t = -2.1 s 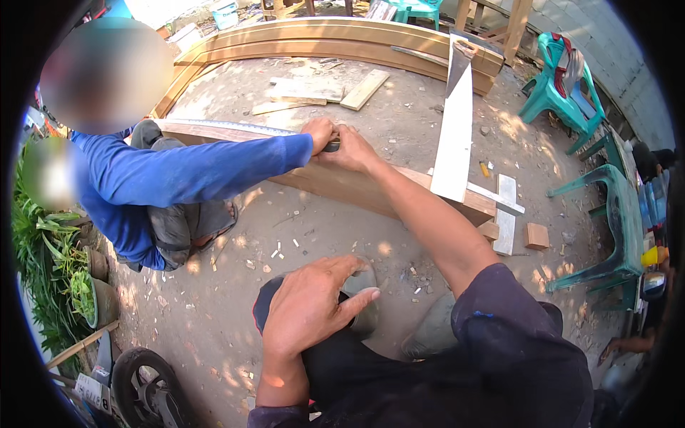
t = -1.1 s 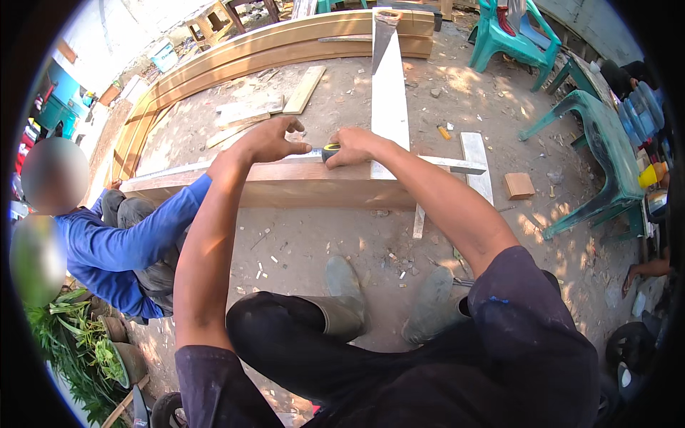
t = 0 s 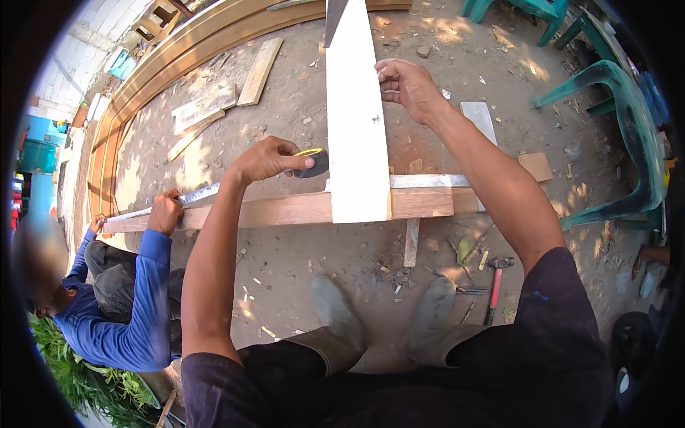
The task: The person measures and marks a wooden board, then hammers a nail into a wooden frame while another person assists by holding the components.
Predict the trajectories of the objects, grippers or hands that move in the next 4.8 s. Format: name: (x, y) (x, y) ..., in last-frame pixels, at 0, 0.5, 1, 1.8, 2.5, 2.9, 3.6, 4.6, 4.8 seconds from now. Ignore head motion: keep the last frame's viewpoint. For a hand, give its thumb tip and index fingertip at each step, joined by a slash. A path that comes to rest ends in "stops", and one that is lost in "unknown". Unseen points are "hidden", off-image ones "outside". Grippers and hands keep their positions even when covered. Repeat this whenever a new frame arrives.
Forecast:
black and yellow tape measure: (311, 163) (379, 153) (456, 146) (547, 172) (539, 166) (540, 169) (515, 151) (539, 171) (532, 170)
left hand: (314, 166)/(298, 168) (358, 159)/(344, 152) (332, 160)/(326, 163) (311, 161)/(302, 135) (371, 360)/(363, 326) (365, 356)/(355, 323) (379, 375)/(378, 346) (520, 151)/(526, 152) (514, 152)/(525, 153)
right hand: (382, 69)/(375, 70) (360, 159)/(351, 139) (453, 151)/(434, 150) (531, 169)/(531, 170) (526, 162)/(521, 160) (526, 164)/(523, 162) (498, 149)/(495, 147) (532, 169)/(526, 152) (553, 225)/(565, 210)

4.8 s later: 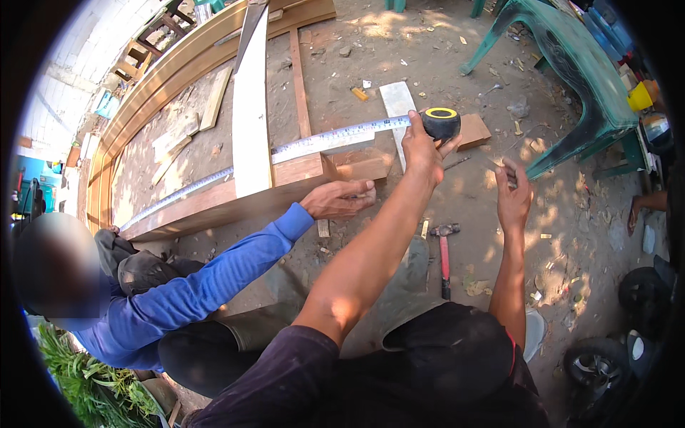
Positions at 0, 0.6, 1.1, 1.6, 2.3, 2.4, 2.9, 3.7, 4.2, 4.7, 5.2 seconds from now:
black and yellow tape measure: (440, 123) (447, 124) (444, 123) (443, 124) (441, 125) (452, 124) (452, 125) (456, 126) (457, 128) (455, 123) (448, 125)
red-handled hammer: (444, 255) (447, 232) (407, 163) (403, 180) (397, 188) (396, 198) (353, 228) (191, 192) stops
left hand: (410, 110)/(430, 109) (414, 110)/(436, 112) (412, 111)/(429, 117) (412, 112)/(433, 117) (407, 113)/(429, 116) (418, 111)/(440, 115) (417, 112)/(440, 117) (423, 113)/(447, 117) (424, 114)/(447, 120) (419, 110)/(445, 115) (413, 112)/(435, 115)
right hand: (485, 175)/(500, 158) (445, 243)/(446, 247) (405, 191)/(409, 179) (392, 206)/(407, 187) (386, 224)/(389, 214) (383, 237)/(384, 224) (355, 254)/(342, 234) (389, 235)/(391, 220) (392, 241)/(398, 225) (389, 246)/(401, 230) (382, 251)/(391, 238)

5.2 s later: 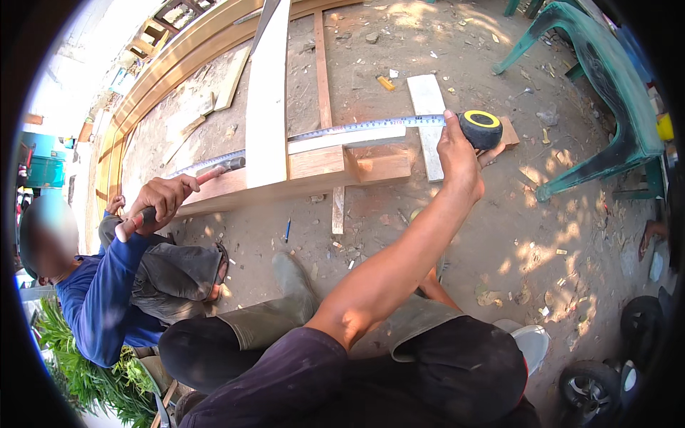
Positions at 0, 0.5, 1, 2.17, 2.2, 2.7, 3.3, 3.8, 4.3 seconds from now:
left hand: (444, 111)/(466, 116) (448, 110)/(466, 115) (445, 110)/(463, 114) (438, 110)/(456, 114) (437, 110)/(455, 114) (447, 107)/(469, 112) (452, 112)/(474, 118) (440, 111)/(463, 117) (448, 164)/(451, 170)
right hand: (396, 252)/(406, 238) (400, 250)/(404, 240) (401, 248)/(403, 243) (402, 245)/(400, 246) (402, 245)/(401, 246) (400, 250)/(407, 236) (501, 196)/(498, 184) (482, 118)/(475, 104) (459, 110)/(465, 116)

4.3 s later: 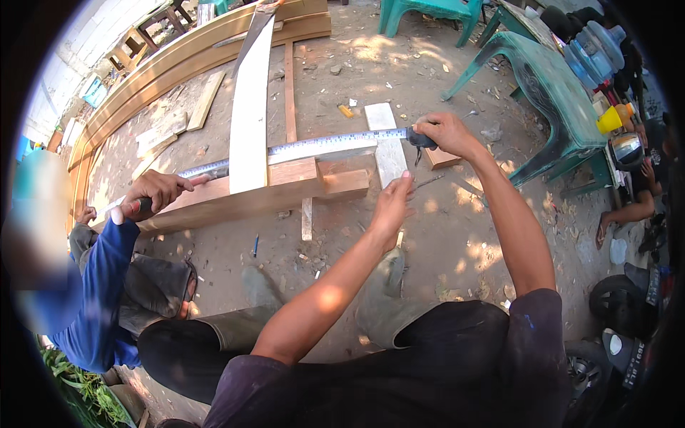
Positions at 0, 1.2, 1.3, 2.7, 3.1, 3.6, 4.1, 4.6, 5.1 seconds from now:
left hand: (406, 171)/(409, 180) (329, 332)/(322, 307) (329, 332)/(323, 306) (328, 328)/(321, 304) (329, 330)/(320, 308) (333, 326)/(326, 302) (324, 340)/(316, 318) (324, 336)/(315, 312) (324, 335)/(316, 311)

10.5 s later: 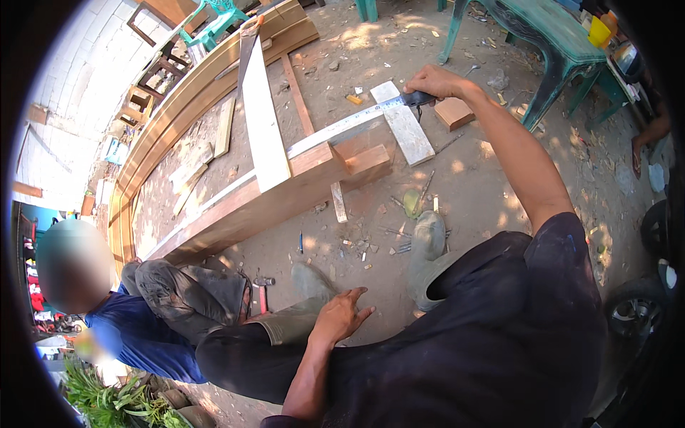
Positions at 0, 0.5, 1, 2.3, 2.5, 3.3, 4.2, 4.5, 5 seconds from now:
black and yellow tape measure: (418, 97) (417, 97) (422, 93) (408, 113) (394, 129) (366, 98) (415, 128) (458, 135) (504, 234)
right hand: (404, 94)/(412, 104) (405, 87)/(412, 96) (414, 84)/(424, 93) (396, 106)/(406, 114) (382, 121)/(386, 125) (355, 91)/(357, 95) (397, 122)/(404, 128) (447, 121)/(453, 133) (501, 233)/(519, 220)

